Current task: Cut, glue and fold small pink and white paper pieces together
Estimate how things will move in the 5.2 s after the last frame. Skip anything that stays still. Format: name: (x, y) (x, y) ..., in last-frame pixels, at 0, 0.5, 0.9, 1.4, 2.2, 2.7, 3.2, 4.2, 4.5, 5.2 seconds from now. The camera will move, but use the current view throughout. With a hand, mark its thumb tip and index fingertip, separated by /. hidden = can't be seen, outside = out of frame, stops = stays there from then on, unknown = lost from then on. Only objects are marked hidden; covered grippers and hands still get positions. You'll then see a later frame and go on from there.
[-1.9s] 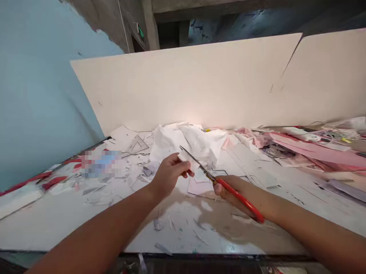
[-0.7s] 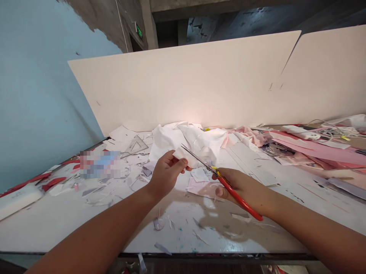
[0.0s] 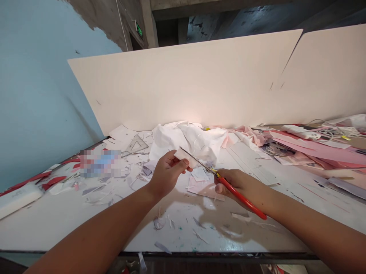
red-handled scissors: (219, 177) (219, 177) (219, 177) (219, 173) (223, 163) (223, 165) (230, 159) (215, 172) (218, 168) (237, 147)
small white paper piece: (185, 157) (185, 156) (184, 157) (184, 157) (209, 177) (206, 176) (196, 172) (199, 186) (205, 197) (195, 174)
pink paper rectangle: (203, 189) (203, 189) (203, 189) (203, 189) (203, 189) (203, 189) (203, 189) (211, 187) (218, 190) (221, 179)
left hand: (189, 159)/(185, 164) (188, 160)/(185, 163) (189, 159)/(184, 158) (187, 160)/(185, 163) (212, 184)/(204, 185) (216, 189)/(211, 188) (191, 168)/(192, 172) (192, 185)/(194, 190) (202, 197)/(205, 203) (197, 178)/(197, 183)
right hand: (212, 189)/(225, 191) (212, 188)/(226, 192) (213, 186)/(224, 193) (212, 183)/(224, 189) (208, 181)/(212, 181) (206, 183)/(212, 186) (215, 169)/(214, 168) (216, 187)/(221, 179) (219, 186)/(220, 177) (228, 169)/(226, 162)

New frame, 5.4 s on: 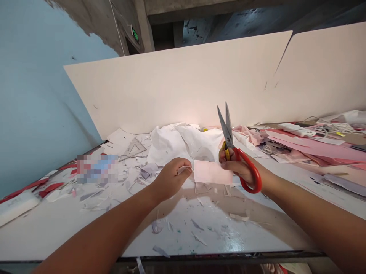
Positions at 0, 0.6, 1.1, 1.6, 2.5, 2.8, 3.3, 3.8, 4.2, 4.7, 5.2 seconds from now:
red-handled scissors: (234, 149) (230, 159) (219, 161) (218, 163) (222, 161) (220, 162) (221, 162) (215, 166) (217, 165) (220, 162) (222, 162)
small white paper piece: (188, 172) (197, 180) (197, 180) (198, 181) (198, 172) (199, 173) (198, 180) (198, 187) (197, 180) (202, 181) (202, 178)
pink paper rectangle: (213, 173) (209, 180) (206, 183) (210, 186) (212, 184) (212, 186) (215, 185) (213, 190) (213, 189) (213, 193) (213, 193)
left hand: (190, 168)/(191, 173) (198, 173)/(196, 170) (196, 173)/(191, 176) (198, 173)/(191, 177) (197, 173)/(192, 174) (194, 172)/(190, 175) (191, 173)/(190, 174) (195, 175)/(197, 178) (194, 169)/(191, 174) (199, 172)/(195, 171) (199, 175)/(197, 181)
right hand: (223, 166)/(224, 161) (215, 172)/(217, 168) (205, 175)/(211, 171) (208, 175)/(212, 172) (210, 171)/(212, 169) (209, 172)/(212, 171) (212, 172)/(213, 171) (208, 176)/(209, 174) (209, 172)/(211, 172) stops

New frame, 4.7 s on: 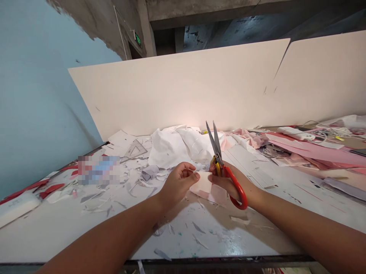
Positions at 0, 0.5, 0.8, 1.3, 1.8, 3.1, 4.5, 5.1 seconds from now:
red-handled scissors: (221, 164) (223, 164) (221, 164) (220, 170) (217, 175) (217, 177) (216, 179) (219, 176)
small white paper piece: (203, 183) (203, 180) (203, 181) (185, 156) (186, 158) (185, 158) (181, 159) (179, 161)
left hand: (200, 174)/(196, 173) (200, 176)/(199, 183) (200, 178)/(198, 184) (184, 157)/(185, 164) (186, 159)/(185, 167) (186, 159)/(185, 166) (183, 160)/(185, 165) (181, 160)/(182, 166)
right hand: (210, 177)/(213, 173) (210, 176)/(213, 172) (210, 174)/(213, 172) (209, 178)/(211, 177) (208, 184)/(210, 180) (208, 183)/(217, 188) (209, 185)/(220, 193) (211, 183)/(214, 183)

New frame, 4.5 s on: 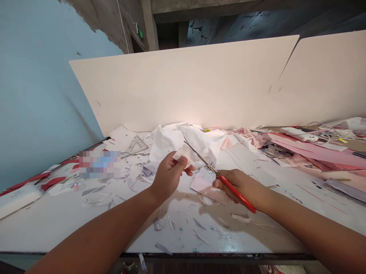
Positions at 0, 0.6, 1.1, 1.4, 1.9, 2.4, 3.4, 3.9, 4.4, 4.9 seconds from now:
red-handled scissors: (219, 177) (222, 174) (220, 177) (230, 166) (229, 167) (220, 176) (221, 180) stops
small white paper piece: (184, 155) (182, 157) (181, 158) (203, 173) (202, 175) (180, 154) (182, 156) (182, 156) (180, 156) (179, 159)
left hand: (186, 156)/(188, 162) (184, 156)/(184, 163) (184, 156)/(183, 163) (205, 174)/(205, 179) (206, 174)/(205, 182) (182, 152)/(183, 162) (187, 155)/(185, 167) (186, 156)/(184, 167) (185, 156)/(183, 167) (182, 155)/(183, 169)
right hand: (212, 182)/(222, 191) (214, 181)/(216, 181) (210, 182)/(214, 190) (211, 179)/(217, 176) (211, 176)/(216, 176) (210, 186)/(216, 180) (210, 188)/(217, 188) (211, 188)/(220, 190) (211, 189)/(221, 191) (211, 189)/(224, 193)

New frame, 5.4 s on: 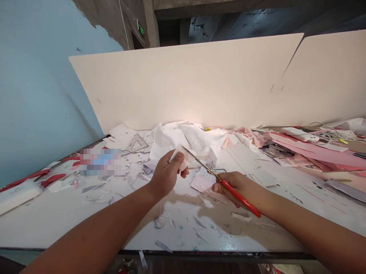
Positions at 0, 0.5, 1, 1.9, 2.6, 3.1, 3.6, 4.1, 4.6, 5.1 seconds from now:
red-handled scissors: (220, 180) (220, 184) (220, 185) (220, 183) (219, 183) (219, 182) (219, 182) (219, 182) (219, 181) (223, 167)
small white paper piece: (180, 156) (180, 158) (180, 158) (186, 161) (186, 161) (184, 161) (182, 159) (182, 159) (183, 160) (203, 179)
left hand: (182, 152)/(184, 166) (182, 153)/(184, 166) (187, 156)/(187, 172) (190, 158)/(188, 174) (189, 158)/(187, 174) (189, 158)/(187, 174) (188, 158)/(186, 172) (187, 158)/(185, 172) (189, 157)/(186, 174) (204, 174)/(200, 189)
right hand: (209, 189)/(222, 193) (215, 198)/(220, 197) (214, 195)/(218, 196) (214, 191)/(221, 196) (210, 189)/(223, 194) (210, 189)/(223, 194) (209, 189)/(224, 194) (209, 191)/(223, 195) (209, 190)/(225, 195) (213, 175)/(218, 187)

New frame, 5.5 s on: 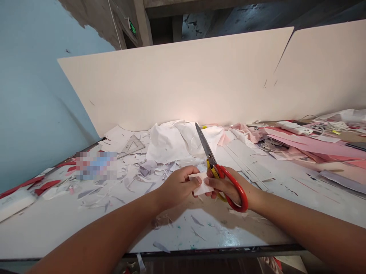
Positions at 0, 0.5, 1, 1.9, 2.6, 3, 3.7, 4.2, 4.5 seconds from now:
red-handled scissors: (216, 165) (219, 162) (221, 162) (219, 164) (217, 166) (224, 159) (221, 170) (216, 173) (216, 174)
small white paper piece: (201, 183) (204, 183) (204, 183) (202, 185) (201, 188) (198, 180) (188, 158) (188, 159) (188, 161)
left hand: (201, 178)/(202, 183) (197, 182)/(202, 182) (202, 178)/(200, 179) (203, 180)/(200, 181) (204, 181)/(201, 186) (201, 173)/(196, 178) (186, 157)/(184, 162) stops
right hand: (205, 182)/(211, 183) (207, 177)/(209, 178) (205, 177)/(210, 179) (204, 180)/(210, 178) (203, 181)/(212, 176) (210, 164)/(213, 173) (213, 193)/(213, 173) (212, 196)/(213, 178) (210, 194)/(210, 182)

